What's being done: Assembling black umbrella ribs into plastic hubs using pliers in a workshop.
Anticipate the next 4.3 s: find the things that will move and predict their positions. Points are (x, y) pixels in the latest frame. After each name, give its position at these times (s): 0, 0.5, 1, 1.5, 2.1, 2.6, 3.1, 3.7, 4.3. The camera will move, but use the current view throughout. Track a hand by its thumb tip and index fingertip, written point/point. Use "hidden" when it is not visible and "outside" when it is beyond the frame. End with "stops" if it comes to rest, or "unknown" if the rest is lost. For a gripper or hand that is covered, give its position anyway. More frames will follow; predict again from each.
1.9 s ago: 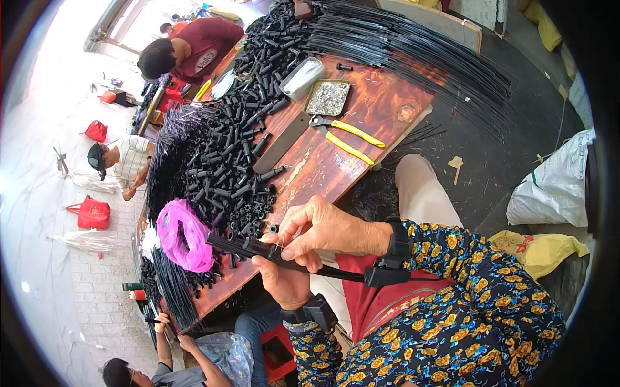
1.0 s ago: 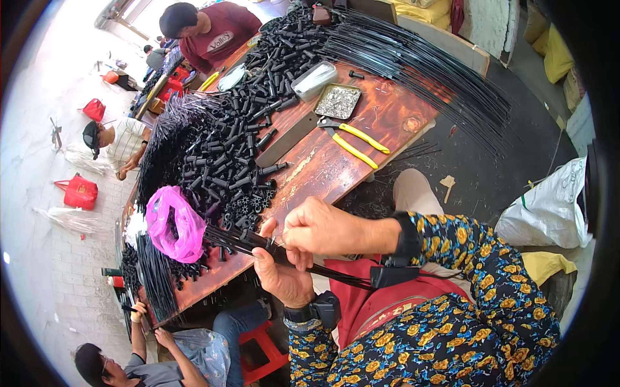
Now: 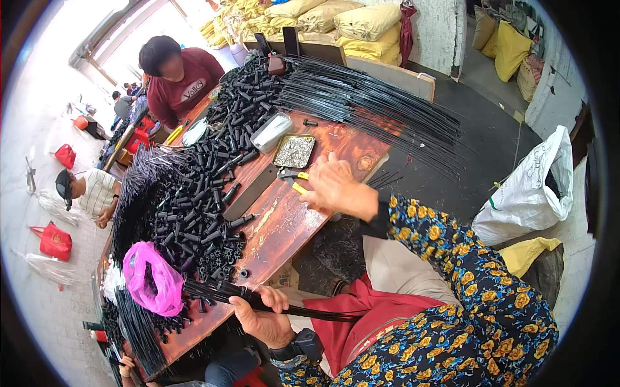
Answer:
yellow-handled pliers: (308, 184) (309, 216) (291, 265) (290, 264) (323, 267) (325, 281) (317, 257) (305, 256) (325, 269)
black umbrella rib bundle with plastic hubs: (263, 303) (259, 304) (260, 298) (259, 296) (270, 296) (269, 297) (268, 296) (270, 295) (274, 295)
left hand: (226, 301)/(254, 286) (224, 298)/(256, 292) (216, 304)/(260, 266) (220, 306)/(257, 262) (287, 283)/(279, 268) (257, 298)/(276, 272) (226, 297)/(272, 262) (227, 297)/(273, 260) (271, 298)/(280, 266)
right hand: (298, 200)/(313, 183) (310, 235)/(304, 236) (302, 267)/(280, 243) (303, 256)/(282, 241) (331, 258)/(321, 254) (344, 300)/(327, 294) (327, 265)/(308, 257) (325, 253)/(286, 245) (360, 290)/(338, 290)

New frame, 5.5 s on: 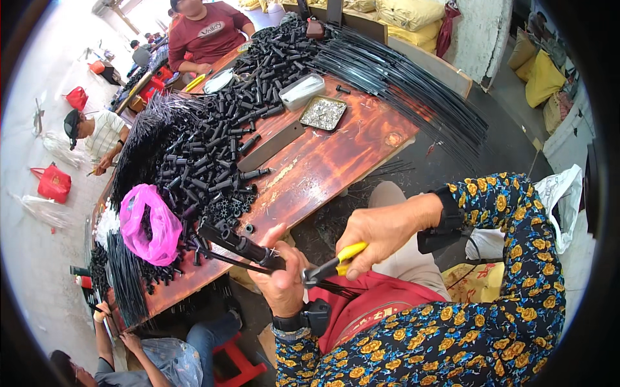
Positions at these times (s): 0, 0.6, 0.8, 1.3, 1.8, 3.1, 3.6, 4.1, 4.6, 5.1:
yellow-handled pliers: (347, 259) (321, 229) (321, 229) (359, 255) (311, 232) (354, 257) (349, 237) (342, 248) (335, 233) (333, 227)
black umbrella rib bundle with plastic hubs: (274, 262) (273, 262) (272, 262) (260, 274) (266, 266) (288, 271) (290, 265) (284, 268) (282, 266) (280, 262)
left hand: (273, 278)/(278, 225) (226, 258)/(281, 228) (224, 261)/(283, 229) (219, 284)/(249, 228) (222, 262)/(269, 227) (309, 268)/(294, 236) (318, 270)/(289, 224) (309, 275)/(295, 246) (234, 264)/(290, 229) (235, 260)/(288, 225)
right hand: (354, 277)/(355, 267) (334, 229)/(313, 202) (331, 226)/(312, 199) (368, 267)/(362, 254) (327, 232)/(308, 211) (387, 282)/(361, 294) (377, 258)/(365, 240) (364, 257)/(356, 235) (352, 232)/(321, 197) (340, 214)/(315, 178)

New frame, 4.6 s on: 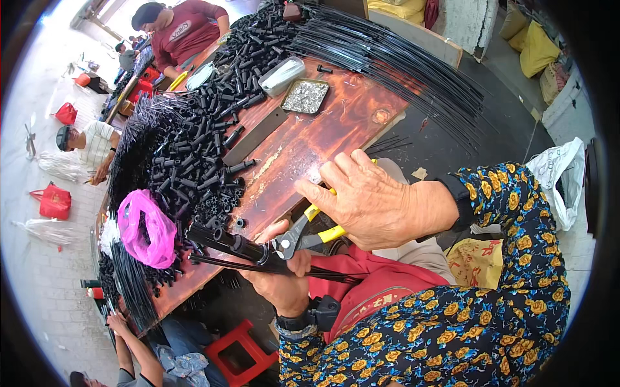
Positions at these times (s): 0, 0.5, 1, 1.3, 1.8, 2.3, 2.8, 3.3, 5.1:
yellow-handled pliers: (324, 223) (318, 218) (327, 220) (322, 219) (321, 223) (346, 239) (353, 262) (329, 227) (292, 217)
black umbrella rib bundle with plastic hubs: (272, 260) (269, 256) (274, 253) (274, 255) (270, 256) (278, 266) (277, 269) (279, 262) (255, 262)
left hand: (223, 263)/(278, 221) (223, 259)/(275, 216) (228, 256)/(284, 218) (229, 257)/(281, 220) (228, 256)/(282, 224) (231, 267)/(294, 231) (229, 275)/(290, 237) (230, 266)/(290, 228) (227, 265)/(249, 222)
right hand: (343, 220)/(306, 186) (326, 203)/(294, 167) (345, 214)/(341, 196) (343, 219)/(333, 198) (337, 223)/(329, 201) (346, 262)/(376, 260) (355, 286)/(376, 272) (360, 227)/(354, 208) (292, 231)/(284, 216)

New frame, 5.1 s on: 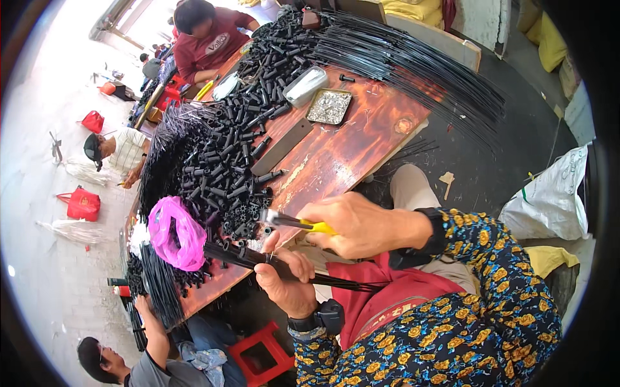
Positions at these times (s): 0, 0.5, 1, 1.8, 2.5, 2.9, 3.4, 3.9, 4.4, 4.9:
yellow-handled pliers: (315, 226) (315, 229) (317, 237) (354, 246) (355, 255) (358, 264) (350, 251) (353, 244) (333, 234) (331, 231)
black umbrella rib bundle with plastic hubs: (279, 268) (279, 269) (277, 267) (291, 273) (290, 279) (292, 280) (288, 277) (292, 276) (287, 266) (286, 264)
left hand: (252, 271)/(275, 230) (251, 269)/(267, 229) (252, 260)/(270, 233) (303, 272)/(291, 237) (313, 279)/(303, 250) (312, 288)/(297, 245) (307, 282)/(292, 239) (258, 296)/(298, 239) (244, 267)/(290, 233) (240, 269)/(287, 230)
right hand: (315, 240)/(307, 226) (317, 232)/(301, 210) (317, 241)/(316, 225) (381, 272)/(366, 264) (371, 277)/(355, 254) (375, 298)/(363, 285) (374, 279)/(373, 256) (383, 265)/(389, 259) (345, 242)/(326, 214) (341, 230)/(328, 201)

